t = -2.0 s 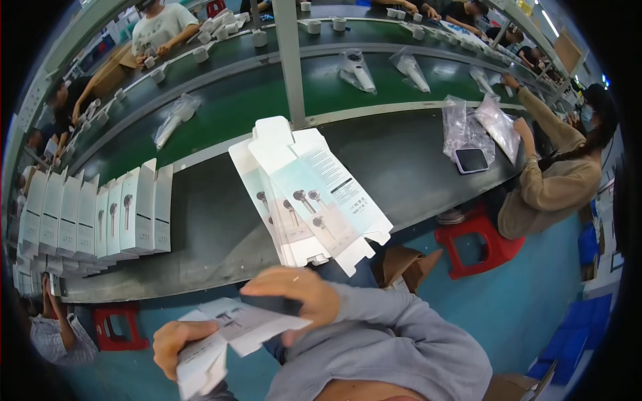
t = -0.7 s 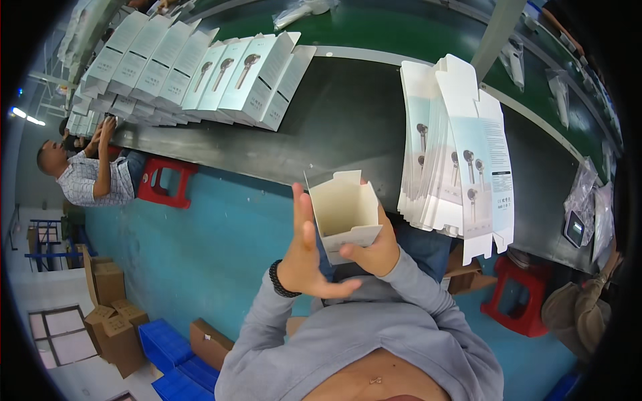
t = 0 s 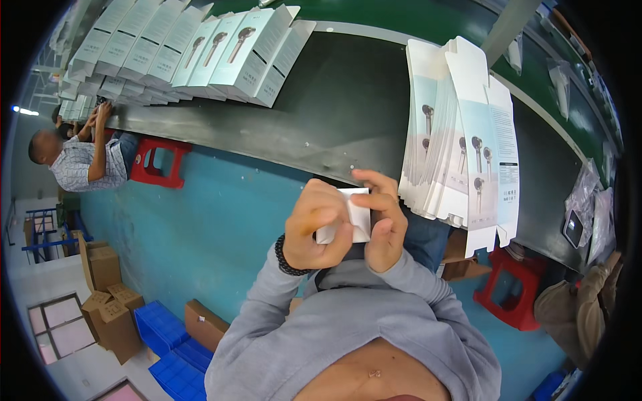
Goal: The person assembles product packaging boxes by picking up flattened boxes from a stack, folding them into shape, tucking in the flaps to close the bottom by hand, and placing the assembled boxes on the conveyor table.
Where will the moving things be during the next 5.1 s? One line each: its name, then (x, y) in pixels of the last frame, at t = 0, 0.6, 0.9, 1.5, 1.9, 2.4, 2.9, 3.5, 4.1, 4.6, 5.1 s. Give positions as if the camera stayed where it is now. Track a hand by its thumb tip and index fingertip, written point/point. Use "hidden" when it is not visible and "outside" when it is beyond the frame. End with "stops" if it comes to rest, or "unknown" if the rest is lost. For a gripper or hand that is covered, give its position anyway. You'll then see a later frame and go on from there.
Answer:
white and teal product box: (343, 216) (334, 218) (315, 214) (164, 50) (185, 42) stops
white and teal product box: (488, 152) (488, 152) (488, 152) (488, 152) (488, 152) (483, 148) (429, 187) (366, 254) (358, 177) (351, 187) (337, 210)
left hand: (357, 232)/(334, 206) (368, 274)/(336, 222) (326, 282)/(225, 202) (145, 96)/(121, 92) (171, 73)/(148, 73) (209, 93)/(167, 90) (414, 244)/(429, 343) (334, 259)/(264, 171) (304, 223)/(272, 141) (350, 249)/(311, 162) (348, 217)/(353, 172)
right hand: (364, 220)/(359, 199) (342, 214)/(346, 190) (319, 250)/(333, 174) (342, 237)/(344, 199) (338, 243)/(339, 206) (458, 254)/(487, 208) (503, 336)/(499, 290) (358, 283)/(358, 232) (368, 229)/(366, 208) (347, 246)/(371, 163) (334, 244)/(362, 176)

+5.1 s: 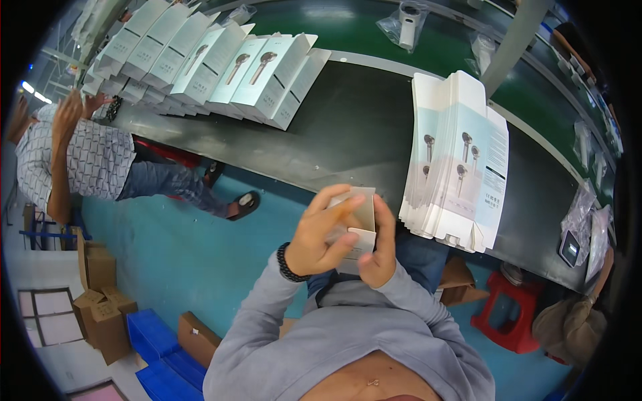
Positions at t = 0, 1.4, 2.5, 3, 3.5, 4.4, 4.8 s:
white and teal product box: (349, 229) (298, 232) (196, 70) stops
white and teal product box: (475, 162) (475, 162) (475, 162) (519, 164) (465, 163) (358, 238) (344, 259)
left hand: (358, 235)/(365, 194) (299, 266)/(316, 213) (244, 110)/(192, 104) (374, 204)/(325, 156) (409, 238)/(406, 178) (418, 285)/(402, 362) (381, 297)/(390, 279)
right hand: (344, 260)/(372, 199) (327, 272)/(341, 202) (441, 245)/(466, 204) (526, 265)/(535, 247) (438, 238)/(448, 211) (453, 346)/(464, 323) (447, 269)/(444, 270)

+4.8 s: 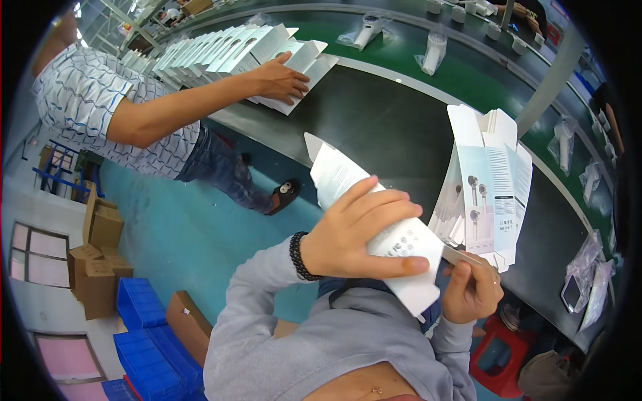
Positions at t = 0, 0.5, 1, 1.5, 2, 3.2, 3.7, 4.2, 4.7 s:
white and teal product box: (379, 229) (413, 236) (376, 201) (403, 219) (406, 222) (285, 85) (286, 58) stops
white and teal product box: (485, 188) (485, 188) (485, 188) (485, 188) (485, 188) (485, 188) (495, 177) (505, 187) (399, 238)
left hand: (404, 271)/(419, 246) (400, 242)/(379, 193) (382, 256)/(374, 182) (389, 263)/(407, 196) (395, 228)/(404, 204) (227, 114)/(207, 86) (274, 80)/(248, 67) (409, 212)/(397, 177) (384, 236)/(409, 225)
right hand: (462, 258)/(459, 262) (405, 257)/(417, 235) (411, 238)/(429, 193) (396, 239)/(419, 190) (429, 231)/(424, 206) (388, 286)/(400, 233) (454, 286)/(488, 253) (500, 291)/(511, 278) (442, 258)/(444, 242)

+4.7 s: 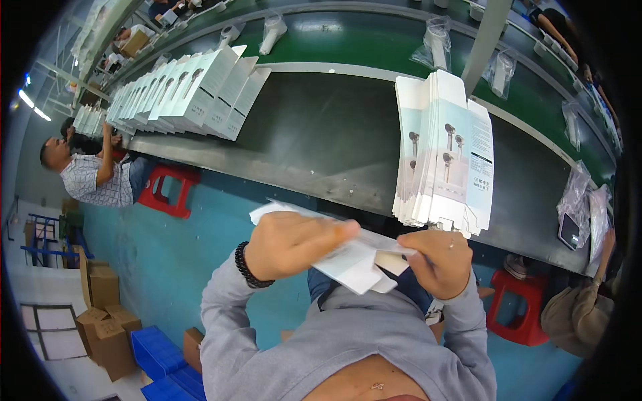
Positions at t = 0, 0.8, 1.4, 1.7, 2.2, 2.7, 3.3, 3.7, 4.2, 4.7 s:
white and teal product box: (341, 249) (344, 204) (348, 226) (345, 225) (340, 226) (308, 236) (137, 85) (160, 85) (146, 84) (150, 83)
left hand: (334, 244)/(354, 229) (346, 250)/(314, 182) (359, 236)/(352, 199) (354, 244)/(335, 209) (368, 277)/(337, 220) (322, 279)/(314, 202) (124, 111)/(104, 114) (141, 107)/(127, 108) (131, 106)/(114, 113) (139, 100)/(125, 108)
right hand: (406, 253)/(403, 236) (354, 249)/(382, 182) (358, 240)/(364, 198) (362, 223)/(357, 202) (346, 226)/(346, 196) (317, 268)/(326, 200) (356, 246)/(355, 215) (357, 257)/(352, 231) (383, 268)/(380, 237) (389, 290)/(390, 254)

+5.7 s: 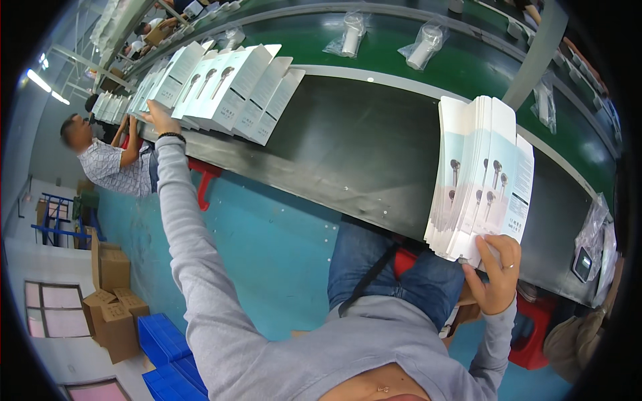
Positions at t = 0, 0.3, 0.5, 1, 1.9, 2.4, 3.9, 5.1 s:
white and teal product box: (502, 184) (503, 183) (512, 200) (536, 193) (377, 254) (384, 236) (349, 251) (181, 76)
left hand: (149, 100)/(143, 110) (147, 101)/(146, 110) (148, 102)/(150, 110) (244, 132)/(158, 98) (363, 280)/(328, 213) (373, 278)/(342, 210) (353, 282)/(369, 225) (174, 93)/(147, 101)
right hand: (472, 269)/(482, 242) (473, 266)/(483, 241) (470, 269)/(478, 243) (554, 333)/(568, 305) (387, 266)/(398, 239) (391, 277)/(405, 203) (349, 284)/(366, 217) (395, 336)/(394, 296)

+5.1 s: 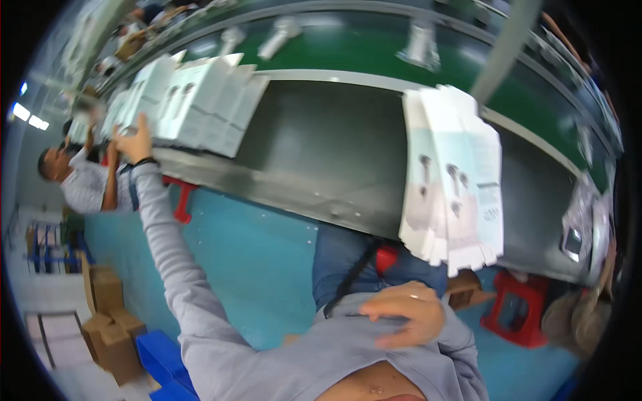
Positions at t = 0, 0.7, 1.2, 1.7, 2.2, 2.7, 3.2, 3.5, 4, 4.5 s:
left hand: (141, 114)/(117, 124) (387, 287)/(388, 340) (323, 289)/(281, 251) (313, 316)/(339, 217) (341, 300)/(331, 232) (349, 257)/(337, 240) (364, 304)/(325, 271) (345, 293)/(326, 232) (84, 217)/(65, 206) (145, 124)/(124, 124)
right hand: (373, 337)/(366, 298) (458, 325)/(471, 304) (367, 318)/(382, 282) (348, 270)/(363, 224) (338, 284)/(363, 211) (371, 259)/(371, 229) (343, 253)/(345, 217) (323, 283)/(339, 221) (364, 303)/(361, 231) (370, 298)/(349, 248)

